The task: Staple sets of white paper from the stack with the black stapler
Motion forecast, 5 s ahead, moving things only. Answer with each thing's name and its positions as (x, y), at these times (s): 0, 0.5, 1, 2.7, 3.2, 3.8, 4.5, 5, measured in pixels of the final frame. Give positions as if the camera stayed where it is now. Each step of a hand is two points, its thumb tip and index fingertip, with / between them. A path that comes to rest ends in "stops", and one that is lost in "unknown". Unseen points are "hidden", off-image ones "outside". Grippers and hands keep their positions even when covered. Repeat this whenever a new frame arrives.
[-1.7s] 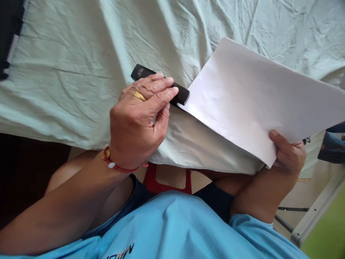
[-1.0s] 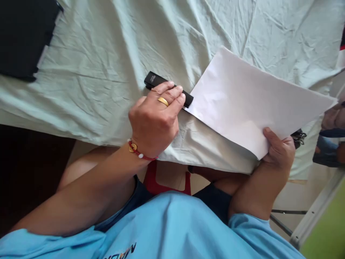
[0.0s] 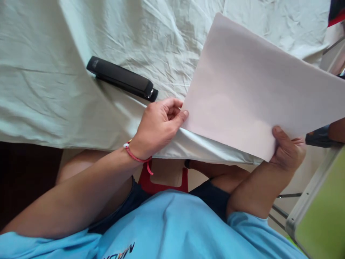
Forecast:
stack of white paper: (252, 88) (251, 90) (248, 86) (247, 90) (251, 86) (253, 77) stops
right hand: (274, 127)/(284, 124) (278, 120)/(281, 120) (279, 119)/(281, 120) (268, 137)/(284, 128) (264, 133)/(284, 130) (266, 126)/(281, 122) (266, 123)/(280, 119) (267, 123)/(281, 120)

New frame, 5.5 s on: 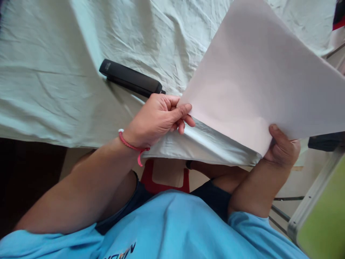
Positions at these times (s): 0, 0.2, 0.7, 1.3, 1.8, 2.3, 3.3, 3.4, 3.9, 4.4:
stack of white paper: (259, 79) (250, 90) (237, 90) (234, 90) (235, 87) (236, 85) (256, 97) (258, 96) (275, 91) (272, 100)
black stapler: (132, 78) (132, 78) (132, 78) (132, 78) (133, 77) (139, 80) stops
left hand: (206, 105)/(192, 120) (197, 104)/(188, 119) (167, 110)/(169, 124) (133, 85)/(144, 87) (146, 90)/(158, 82) (148, 97)/(167, 91) (191, 41)/(182, 67) (186, 27)/(184, 55) (244, 80)/(224, 74) (212, 98)/(210, 106)
right hand: (270, 126)/(282, 122) (269, 124)/(277, 123) (259, 120)/(266, 118) (254, 115)/(263, 114) (253, 114)/(261, 113) (252, 111)/(261, 109) (279, 131)/(290, 126) (279, 130)/(290, 126) (286, 130)/(297, 126) (289, 132)/(296, 130)

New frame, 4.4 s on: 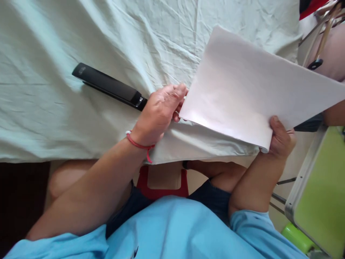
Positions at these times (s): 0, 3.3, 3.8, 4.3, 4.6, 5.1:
stack of white paper: (249, 88) (221, 87) (254, 61) (242, 73) (255, 94) (253, 80)
left hand: (189, 92)/(190, 101) (169, 105)/(157, 121) (172, 99)/(171, 96) (188, 87)/(178, 104) (188, 103)/(185, 105) (188, 101)/(178, 116)
right hand: (272, 117)/(278, 114) (255, 113)/(260, 111) unknown

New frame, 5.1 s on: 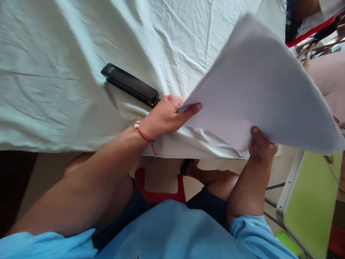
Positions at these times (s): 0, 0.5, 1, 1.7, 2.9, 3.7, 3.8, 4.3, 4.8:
stack of white paper: (253, 94) (253, 83) (239, 96) (218, 95) (223, 98) (225, 106) (226, 107) (229, 102) (227, 101)
black stapler: (130, 85) (130, 85) (130, 85) (134, 86) (125, 81) stops
left hand: (200, 105)/(189, 118) (192, 105)/(191, 113) (178, 97)/(182, 99) (143, 89)/(145, 73) (144, 86)/(147, 69) (185, 107)/(179, 117) (185, 104)/(176, 118) (189, 109)/(184, 115) (186, 104)/(174, 116)
right hand: (252, 126)/(262, 123) (260, 124)/(271, 119) (252, 123)/(258, 119) (236, 117)/(243, 114) (240, 118)/(248, 116) (250, 122)/(253, 121) (249, 122)/(252, 121) (253, 122)/(256, 120) (252, 121)/(255, 120)

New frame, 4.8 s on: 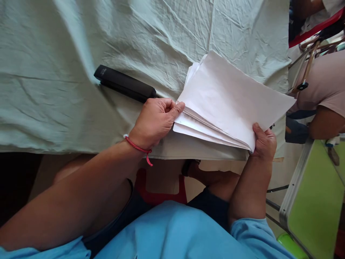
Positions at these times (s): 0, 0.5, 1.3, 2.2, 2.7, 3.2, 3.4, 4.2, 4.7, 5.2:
stack of white paper: (227, 102) (227, 103) (229, 101) (232, 99) (231, 100) (238, 89) (245, 81) (254, 97) (259, 118) (259, 90)
left hand: (186, 105)/(174, 118) (187, 108)/(181, 111) (189, 108)/(177, 118) (187, 111)/(179, 118) (184, 105)/(178, 117) (184, 94)/(182, 106) (189, 95)/(185, 104) (205, 98)/(194, 103) (213, 110)/(198, 109) (208, 95)/(195, 106)
right hand: (254, 122)/(256, 121) (252, 123)/(255, 121) (254, 123)/(257, 121) (256, 122)/(258, 122) (256, 122)/(257, 123) (261, 123)/(263, 122) (266, 124)/(267, 122) (258, 128)/(265, 124) unknown

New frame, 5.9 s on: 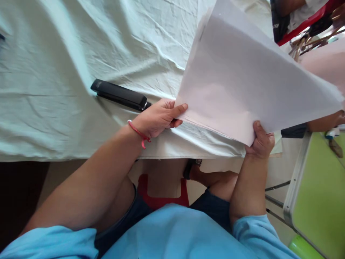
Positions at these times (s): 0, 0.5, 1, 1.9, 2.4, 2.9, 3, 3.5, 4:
stack of white paper: (245, 79) (233, 88) (231, 92) (234, 93) (240, 85) (242, 84) (240, 86) (239, 86) (237, 89)
left hand: (199, 104)/(182, 116) (197, 118)/(179, 121) (194, 121)/(187, 116) (185, 112)/(183, 108) (186, 102)/(182, 109) (184, 103)/(179, 106) (181, 105)/(179, 107) (177, 94)/(172, 103) (187, 102)/(177, 113)
right hand: (256, 120)/(262, 117) (254, 118)/(257, 116) (252, 118)/(254, 119) (253, 118)/(255, 119) (257, 120)/(262, 117) (254, 123)/(264, 119) (253, 123)/(263, 119) (251, 122)/(260, 120) (253, 122)/(263, 119)

